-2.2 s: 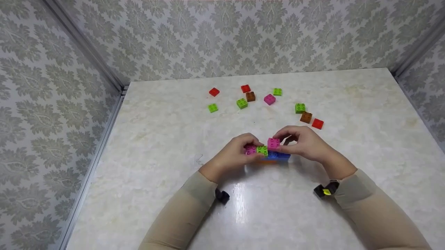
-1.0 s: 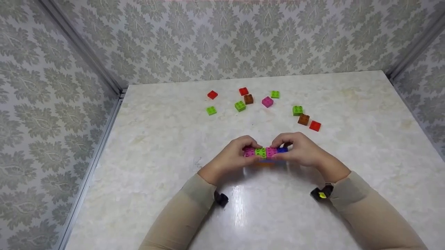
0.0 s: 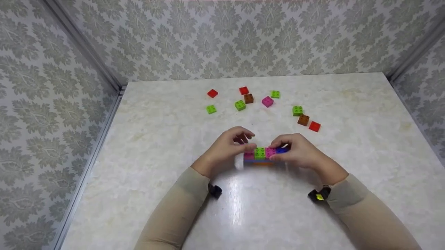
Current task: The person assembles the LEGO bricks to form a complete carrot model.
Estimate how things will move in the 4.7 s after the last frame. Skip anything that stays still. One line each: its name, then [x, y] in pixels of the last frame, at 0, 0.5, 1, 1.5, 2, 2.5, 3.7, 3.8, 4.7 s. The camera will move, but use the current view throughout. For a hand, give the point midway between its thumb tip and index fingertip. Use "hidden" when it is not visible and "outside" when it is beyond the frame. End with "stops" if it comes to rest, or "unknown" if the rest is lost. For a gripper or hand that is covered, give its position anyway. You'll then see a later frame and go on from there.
lime green square brick: [240, 106] [240, 106] [240, 105] [240, 107] [236, 113] [242, 122] [254, 148] stops
left hand: [250, 140] [238, 108] [236, 104] [236, 107] [232, 112] [237, 121] [250, 148] stops

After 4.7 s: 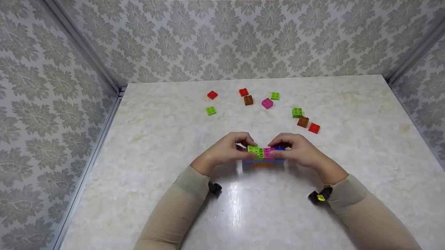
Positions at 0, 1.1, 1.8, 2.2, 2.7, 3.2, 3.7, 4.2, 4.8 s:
brown square brick: [303, 122] [302, 123] [287, 131] [279, 140] [276, 150] stops
left hand: [251, 151] [251, 151] [251, 151] [251, 151] [251, 151] [251, 151] [251, 151] [246, 114] [243, 99]
right hand: [266, 148] [299, 121] [283, 128] [275, 138] [272, 149] stops

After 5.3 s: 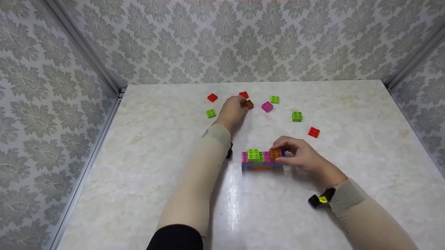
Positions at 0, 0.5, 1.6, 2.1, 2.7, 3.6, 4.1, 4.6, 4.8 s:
brown square brick: [248, 105] [251, 108] [256, 134] [263, 146] [265, 154] stops
left hand: [243, 106] [246, 107] [250, 134] [257, 146] [258, 153] stops
right hand: [270, 154] [270, 153] [270, 153] [270, 153] [270, 153] [270, 154] [270, 153] [271, 150] [277, 136]

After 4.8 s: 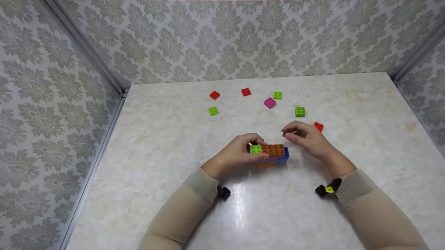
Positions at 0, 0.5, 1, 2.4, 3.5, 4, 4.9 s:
lime green square brick: [300, 112] [300, 112] [300, 112] [283, 124] [264, 145] stops
left hand: [263, 151] [262, 151] [260, 152] [254, 151] stops
right hand: [280, 132] [296, 103] [298, 110] [279, 122] [262, 144] [260, 147] [258, 148]

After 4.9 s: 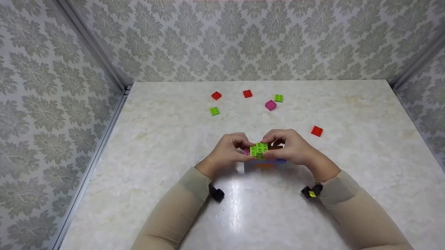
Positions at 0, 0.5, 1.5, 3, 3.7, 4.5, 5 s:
pink square brick: [270, 105] [270, 105] [270, 106] [282, 128] [274, 147] stops
left hand: [252, 151] [252, 152] [252, 152] [251, 152] [251, 151] [252, 151] [228, 114]
right hand: [258, 149] [263, 136] [266, 106] [275, 128] [268, 147] stops

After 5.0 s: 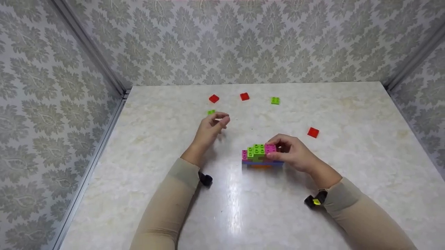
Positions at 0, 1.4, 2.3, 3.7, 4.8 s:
flat lime green brick: [211, 112] [216, 113] [236, 129] [254, 147] [254, 148]
left hand: [226, 116] [212, 114] [232, 131] [252, 148] [255, 149]

